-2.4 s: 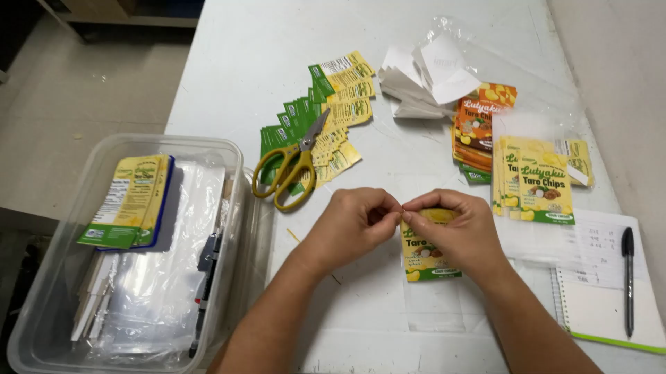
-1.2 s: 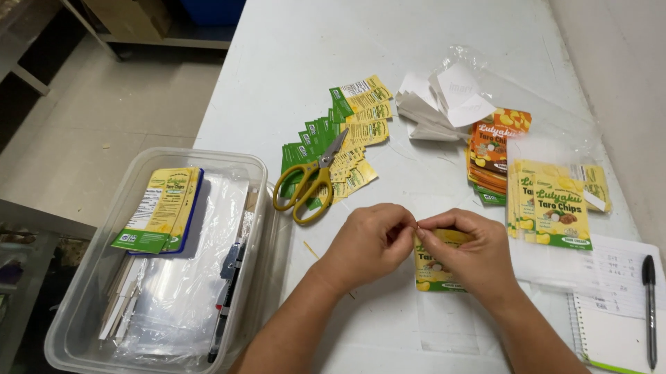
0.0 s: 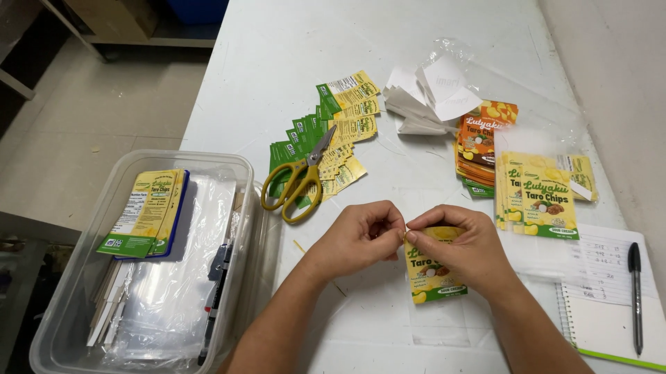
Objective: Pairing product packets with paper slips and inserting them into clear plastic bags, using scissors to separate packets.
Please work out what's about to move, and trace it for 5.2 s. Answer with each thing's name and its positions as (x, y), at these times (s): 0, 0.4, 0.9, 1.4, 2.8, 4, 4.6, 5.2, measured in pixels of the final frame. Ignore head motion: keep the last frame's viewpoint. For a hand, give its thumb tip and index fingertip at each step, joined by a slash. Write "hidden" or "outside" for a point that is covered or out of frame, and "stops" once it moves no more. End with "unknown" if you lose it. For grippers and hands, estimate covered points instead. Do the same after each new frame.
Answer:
yellow Taro Chips front label: (434, 267) (410, 208) (385, 204) (409, 197) (422, 219) (430, 236) (436, 253) (436, 253)
left hand: (401, 237)/(403, 240) (386, 214)/(389, 216) (400, 238)/(401, 239) (399, 217)/(396, 223) (405, 219)/(411, 211) (407, 235)/(410, 230) (412, 266)/(416, 252) (414, 266)/(418, 251)
right hand: (409, 241)/(410, 232) (418, 219)/(454, 185) (414, 231)/(416, 215) (416, 223)/(414, 213) (412, 224)/(417, 207) (442, 239)/(447, 225) (452, 272)/(449, 240) (451, 273)/(450, 239)

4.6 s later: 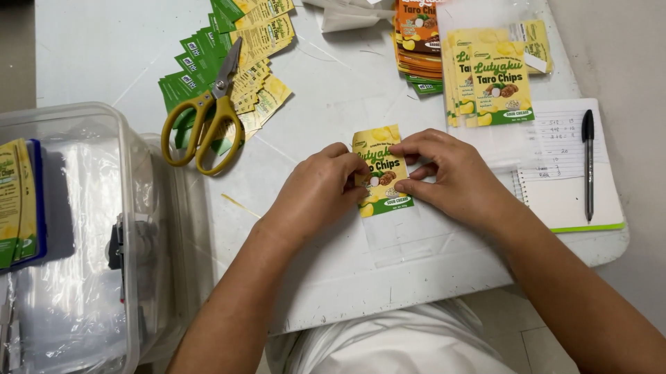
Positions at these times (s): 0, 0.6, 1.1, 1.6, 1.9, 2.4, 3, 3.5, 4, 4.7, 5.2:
left hand: (358, 191)/(361, 174) (361, 190)/(362, 173) (359, 191)/(363, 173) (360, 192)/(365, 167) stops

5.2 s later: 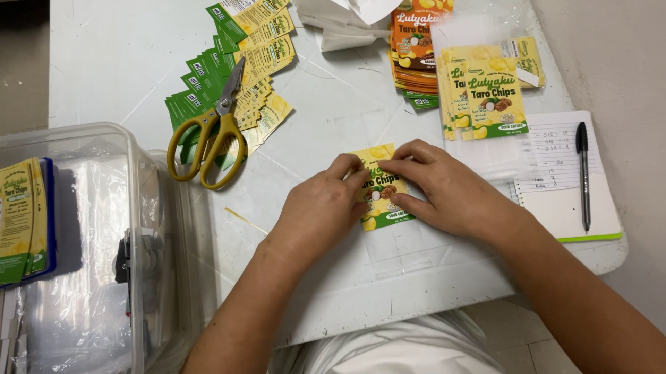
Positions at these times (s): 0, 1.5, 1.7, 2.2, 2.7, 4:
yellow Taro Chips front label: (381, 187) (380, 189) (369, 194) (379, 188) (436, 121) hidden
white label backing paper: hidden (400, 268) (406, 320) (249, 75) (247, 81) outside
single clear plastic bag: (392, 230) (392, 230) (392, 230) (383, 227) (444, 156) hidden
stack of labeled clear bags: (484, 99) (484, 99) (484, 99) (484, 99) (484, 99) (532, 81)
left hand: (360, 209)/(367, 176) (376, 293)/(376, 296) (377, 302)/(377, 305) (246, 108)/(248, 106) (245, 111)/(247, 112) (413, 1)/outside
right hand: (390, 196)/(381, 167) (361, 163)/(364, 156) (365, 169)/(363, 155) (366, 191)/(376, 106) (444, 97)/outside (515, 89)/(502, 43)

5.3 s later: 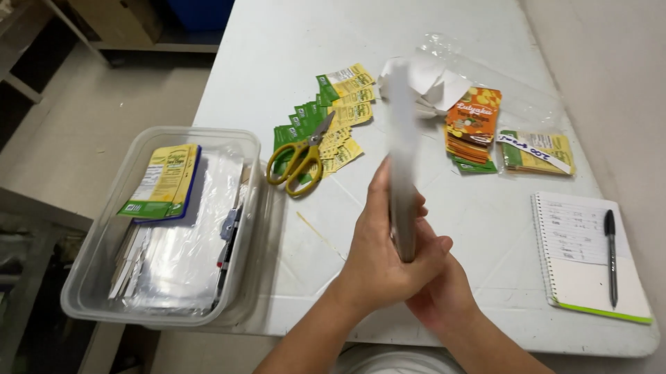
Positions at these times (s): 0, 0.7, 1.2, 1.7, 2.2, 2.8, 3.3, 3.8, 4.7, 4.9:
stack of labeled clear bags: (402, 166) (321, 245) (308, 245) (303, 248) (319, 245) (349, 257) stops
yellow-handled scissors: (304, 155) (304, 155) (299, 151) (300, 145) (299, 148) (305, 127) (416, 196) (417, 205) stops
bunch of yellow-green nutrition labels: (331, 117) (331, 117) (331, 117) (331, 117) (331, 117) (331, 117) (329, 123) (327, 126) (318, 135) (322, 136)
left hand: (444, 244)/(396, 155) (327, 296)/(304, 240) (323, 291)/(294, 247) (323, 284)/(293, 242) (350, 274)/(321, 231) (290, 199)/(284, 169) (304, 131)/(286, 116) (322, 140)/(286, 128) (296, 137)/(278, 120) (297, 147)/(274, 124)
right hand: (427, 218)/(408, 206) (332, 248)/(330, 256) (305, 192)/(298, 182) (288, 189)/(288, 181) (292, 187)/(287, 184) (326, 152)/(318, 146) (453, 243)/(437, 234) (383, 144)/(379, 133) (319, 128)/(312, 124) (331, 101)/(332, 82)

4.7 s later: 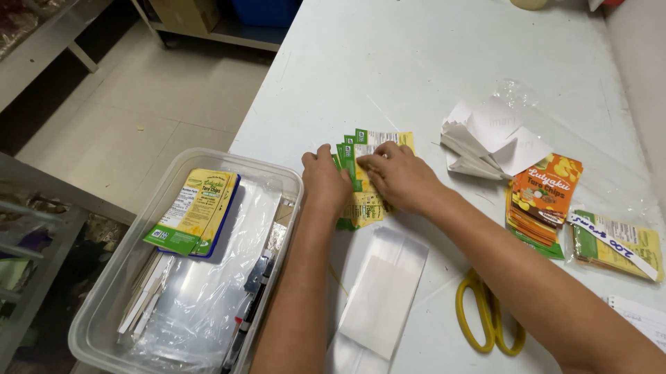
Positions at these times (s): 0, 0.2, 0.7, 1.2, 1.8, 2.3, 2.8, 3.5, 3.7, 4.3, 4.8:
yellow-handled scissors: (485, 298) (485, 298) (485, 298) (485, 298) (485, 298) (485, 298) (485, 298) (485, 298) (485, 298) (485, 298) (489, 278)
bunch of yellow-green nutrition labels: (366, 175) (371, 177) (360, 189) (364, 191) (375, 173) (371, 182) (341, 250) (393, 247) (391, 244) (332, 258) (332, 258)
single yellow-green nutrition label: hidden hidden hidden hidden hidden hidden hidden (358, 248) (340, 255) (421, 253) (590, 221)
left hand: (342, 174)/(326, 151) (343, 186)/(323, 156) (354, 202)/(317, 153) (349, 203)/(314, 150) (353, 192)/(326, 137) (345, 199)/(352, 168) (317, 266)/(313, 262) (323, 270)/(329, 282) (307, 271)/(325, 286) (379, 271)/(380, 281) (489, 306)/(488, 300)
right hand: (370, 170)/(362, 163) (389, 143)/(392, 121) (368, 200)/(372, 148) (373, 203)/(388, 144) (384, 182)/(381, 149) (378, 189)/(380, 150) (332, 231)/(319, 213) (363, 267)/(368, 227) (367, 262)/(374, 222) (381, 296)/(386, 258) (537, 224)/(528, 226)

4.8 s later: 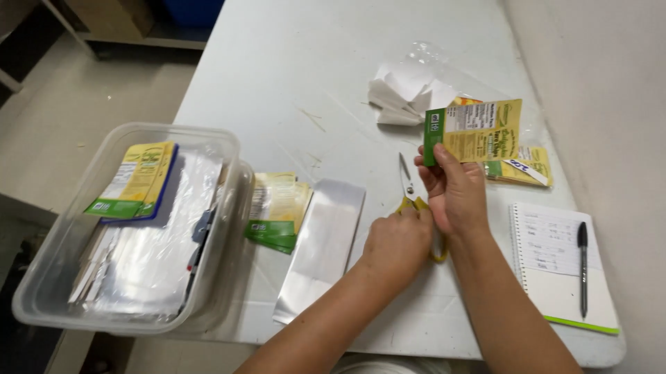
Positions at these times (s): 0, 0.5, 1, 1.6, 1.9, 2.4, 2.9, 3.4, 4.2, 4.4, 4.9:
yellow-handled scissors: (415, 206) (420, 215) (395, 195) (412, 208) (411, 208) (409, 207) (409, 207) (408, 208) (407, 208) (405, 203) (402, 201)
single yellow-green nutrition label: (472, 132) (476, 145) (478, 147) (484, 155) (482, 155) (480, 156) (479, 156) (480, 157) (477, 158) (469, 159) (462, 162)
left hand: (418, 229)/(417, 224) (423, 241)/(408, 210) (419, 225)/(397, 192) (409, 241)/(399, 190) (407, 240)/(399, 190) (405, 240)/(398, 192) (407, 239)/(397, 193) (403, 239)/(398, 196) (397, 242)/(401, 205) (397, 239)/(397, 196) (394, 237)/(397, 196)
right hand: (436, 143)/(431, 148) (438, 149)/(442, 153) (438, 154)/(439, 151) (442, 159)/(449, 149) (442, 159)/(449, 148) (440, 160)/(447, 149) (440, 161)/(446, 150) (439, 161)/(447, 150) (435, 160)/(442, 150) (427, 166)/(430, 157) (420, 168)/(423, 158)

